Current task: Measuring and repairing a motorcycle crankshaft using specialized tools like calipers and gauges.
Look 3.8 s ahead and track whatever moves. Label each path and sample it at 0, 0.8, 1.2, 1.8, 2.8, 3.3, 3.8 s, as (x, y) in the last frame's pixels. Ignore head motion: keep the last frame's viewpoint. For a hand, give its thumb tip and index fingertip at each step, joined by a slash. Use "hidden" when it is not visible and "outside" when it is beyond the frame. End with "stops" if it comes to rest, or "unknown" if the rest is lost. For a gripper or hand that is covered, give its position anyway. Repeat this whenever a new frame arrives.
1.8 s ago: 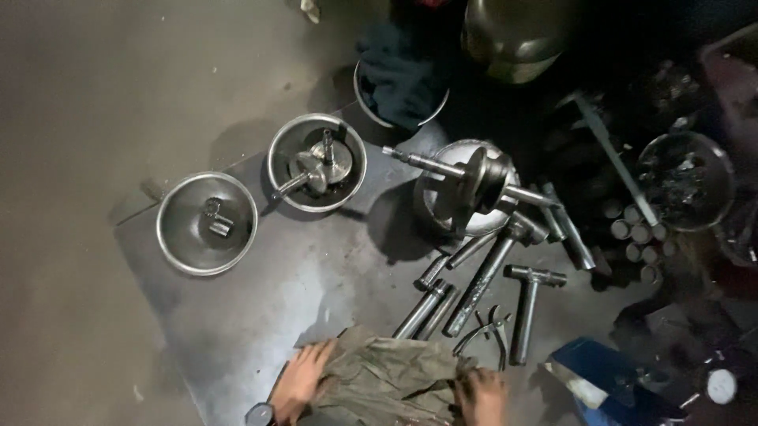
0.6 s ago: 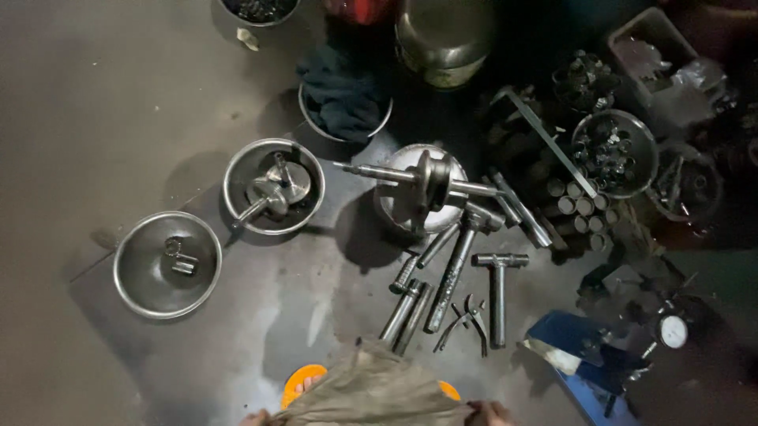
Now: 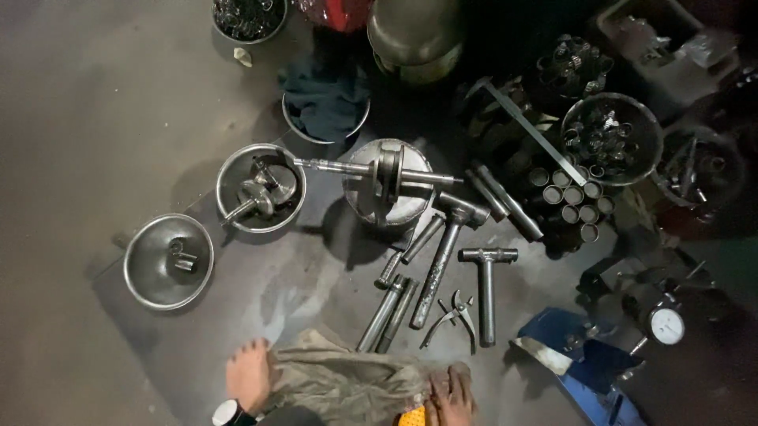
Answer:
olive-grey cloth rag: (349, 381) (343, 385) (293, 369) (334, 392) (360, 400) (348, 400) (350, 395)
left hand: (288, 368)/(279, 349) (307, 388)/(309, 357) (294, 281)/(294, 259) outside/(312, 411) outside/(293, 408) (290, 379)/(291, 357) (269, 407)/(266, 388)
right hand: (429, 395)/(439, 374) (412, 391)/(422, 374) (421, 313)/(426, 297) (432, 425)/(443, 403) outside/(475, 422) (459, 408)/(468, 395) (447, 391)/(452, 378)

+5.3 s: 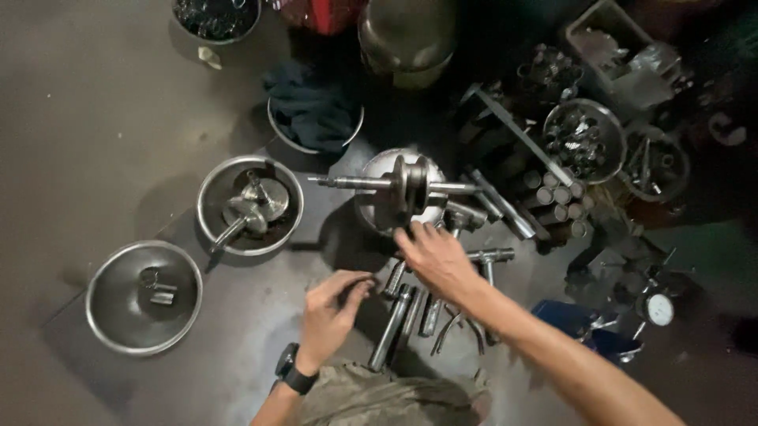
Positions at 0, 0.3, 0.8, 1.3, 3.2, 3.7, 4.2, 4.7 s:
olive-grey cloth rag: (391, 400) (391, 400) (379, 391) (384, 385) stops
assembled crankshaft with connecting rod: (410, 186) (411, 178) (406, 240) (402, 259) (277, 319) (293, 296) (312, 268) (310, 285)
vernier caliper: (519, 130) (519, 130) (519, 130) (519, 130) (519, 130) (541, 112) (605, 97) (546, 225)
left hand: (361, 282)/(365, 273) (316, 278)/(321, 272) (350, 381)/(349, 370) (319, 355)/(326, 329) (218, 304)/(273, 280) unknown
right hand: (412, 248)/(404, 225) (424, 192)/(430, 185) (431, 221)/(436, 216) (413, 277)/(414, 265) (345, 295)/(346, 288) (548, 154)/(557, 142) (563, 162)/(574, 147) (529, 232)/(540, 200)

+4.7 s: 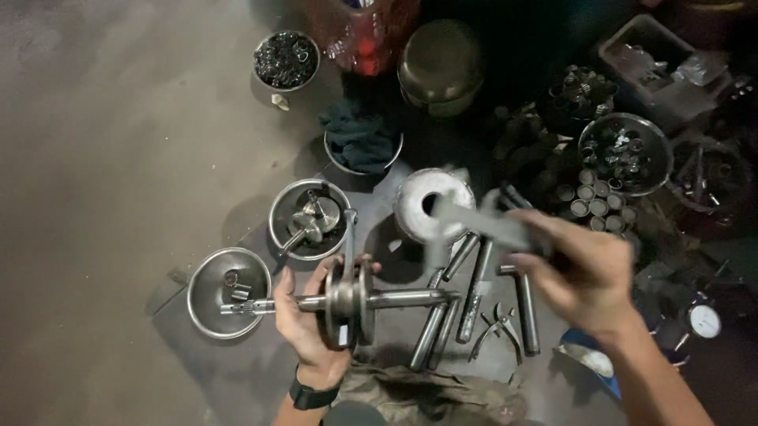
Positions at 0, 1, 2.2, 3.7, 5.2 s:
assembled crankshaft with connecting rod: (348, 303) (370, 307) (352, 327) (378, 332) (322, 318)
vernier caliper: (497, 228) (439, 262) (556, 117) (540, 142) (540, 142)
left hand: (282, 272)/(344, 258) (281, 277)/(355, 257) (294, 302)/(341, 296) (334, 301)/(373, 242) (293, 313)/(327, 285)
right hand: (528, 247)/(533, 218) (432, 286)/(416, 241) (557, 125)/(564, 121) (424, 336)/(423, 309) (424, 334)/(401, 318)

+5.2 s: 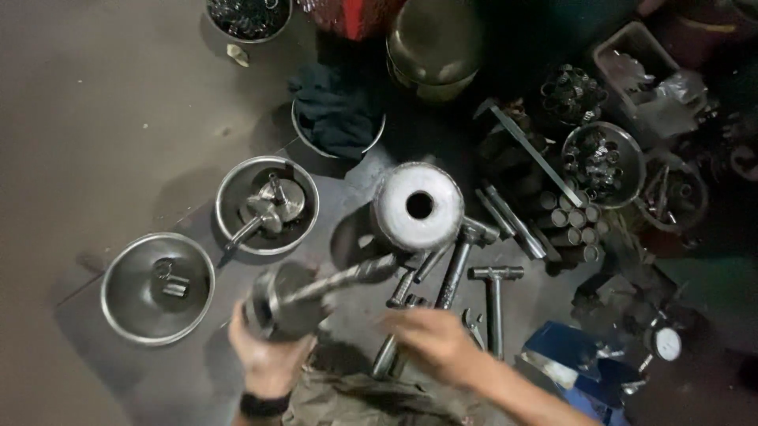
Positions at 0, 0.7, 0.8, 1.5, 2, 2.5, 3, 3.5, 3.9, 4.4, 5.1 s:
assembled crankshaft with connecting rod: (284, 303) (249, 346) (257, 340) (223, 312) (363, 192) (386, 189) (390, 198) (387, 203) stops
round metal anvil with square base: (418, 207) (434, 198) (443, 201) (414, 194) stops
short steel punch: (431, 263) (431, 263) (431, 263) (431, 263) (431, 263) (433, 264) (441, 185) (400, 179) (395, 177) (401, 190) (410, 186)
large steel hammer: (457, 270) (457, 270) (457, 270) (457, 270) (457, 270) (457, 270) (457, 270) (433, 289) (454, 293) (514, 233) (579, 208)
left hand: (246, 295)/(289, 264) (179, 349)/(218, 315) (182, 347)/(221, 313) (178, 307)/(210, 274) (353, 174)/(359, 159) (404, 173)/(368, 121) (393, 197)/(404, 170) (415, 194)/(409, 182) (410, 190)/(410, 178) (407, 200)/(401, 191) (414, 203)/(408, 181)
right hand: (406, 326)/(387, 309) (383, 203)/(397, 183) (399, 196)/(415, 179) (360, 224)/(372, 198) (406, 327)/(401, 307) (436, 281)/(430, 261) (429, 196)/(441, 174) (439, 261)/(464, 247) (455, 256)/(481, 244) (497, 205)/(491, 201) (470, 208)/(465, 199)

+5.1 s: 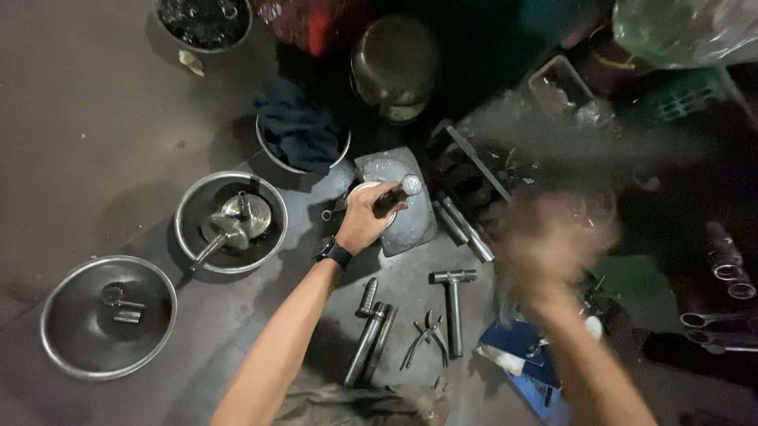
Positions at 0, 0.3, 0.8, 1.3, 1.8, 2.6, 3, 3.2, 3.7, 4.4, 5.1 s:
assembled crankshaft with connecting rod: (372, 205) (372, 205) (372, 205) (389, 207) (312, 239) (311, 312) hidden hidden hidden (136, 352) (251, 310)
vernier caliper: (476, 161) (476, 161) (476, 161) (476, 161) (476, 161) (476, 161) (476, 161) (476, 161) (476, 161) (476, 161) (485, 177)
short steel punch: (400, 192) (394, 185) (390, 194) (447, 186) (419, 278) hidden hidden hidden hidden hidden (427, 307)
large steel hammer: (557, 201) (519, 250) (438, 274) (449, 297) stops
left hand: (405, 208)/(398, 187) (403, 200)/(395, 183) (404, 203)/(393, 192) (403, 200)/(378, 160) (275, 232)/(293, 220) (255, 298)/(315, 249) unknown
right hand: (460, 208)/(455, 200) (501, 232)/(493, 234) (434, 268)/(451, 246) (436, 202)/(429, 190) (422, 301)/(425, 271) (311, 396)/(317, 361) unknown

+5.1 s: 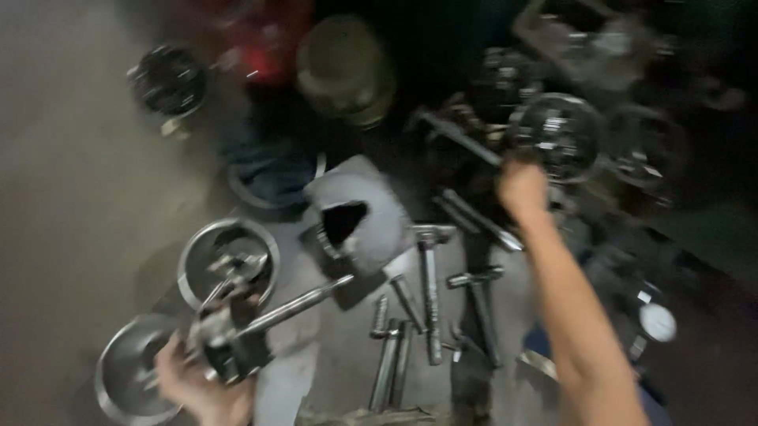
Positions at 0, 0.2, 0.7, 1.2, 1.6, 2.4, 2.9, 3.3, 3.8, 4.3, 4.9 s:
assembled crankshaft with connecting rod: (231, 337) (240, 338) (249, 353) (275, 395) (283, 396) (293, 395) (288, 392) (285, 393) (283, 393) (261, 417) (238, 416)
vernier caliper: (474, 146) (475, 137) (494, 107) (434, 245) (351, 321) (361, 321) (358, 267) (487, 134) (473, 147) (494, 139) (494, 139)
round metal anvil with square base: (359, 220) (359, 220) (359, 220) (359, 220) (359, 220) (359, 220) (359, 220) (359, 220) (359, 220) (387, 215) (369, 196)
left hand: (176, 335)/(206, 310) (179, 333)/(220, 302) (182, 347)/(231, 316) (202, 375)/(259, 350) (182, 390)/(261, 346) (186, 393)/(266, 333) (199, 380)/(275, 338) unknown
right hand: (505, 172)/(508, 169) (504, 164)/(508, 153) (508, 163)/(520, 157) (422, 287)/(417, 254) (358, 354)/(297, 321) (345, 362)/(310, 323) (378, 288)/(362, 258) (475, 135)/(482, 121) (458, 155)/(460, 144) (335, 239)/(348, 228) (415, 191)/(394, 191)

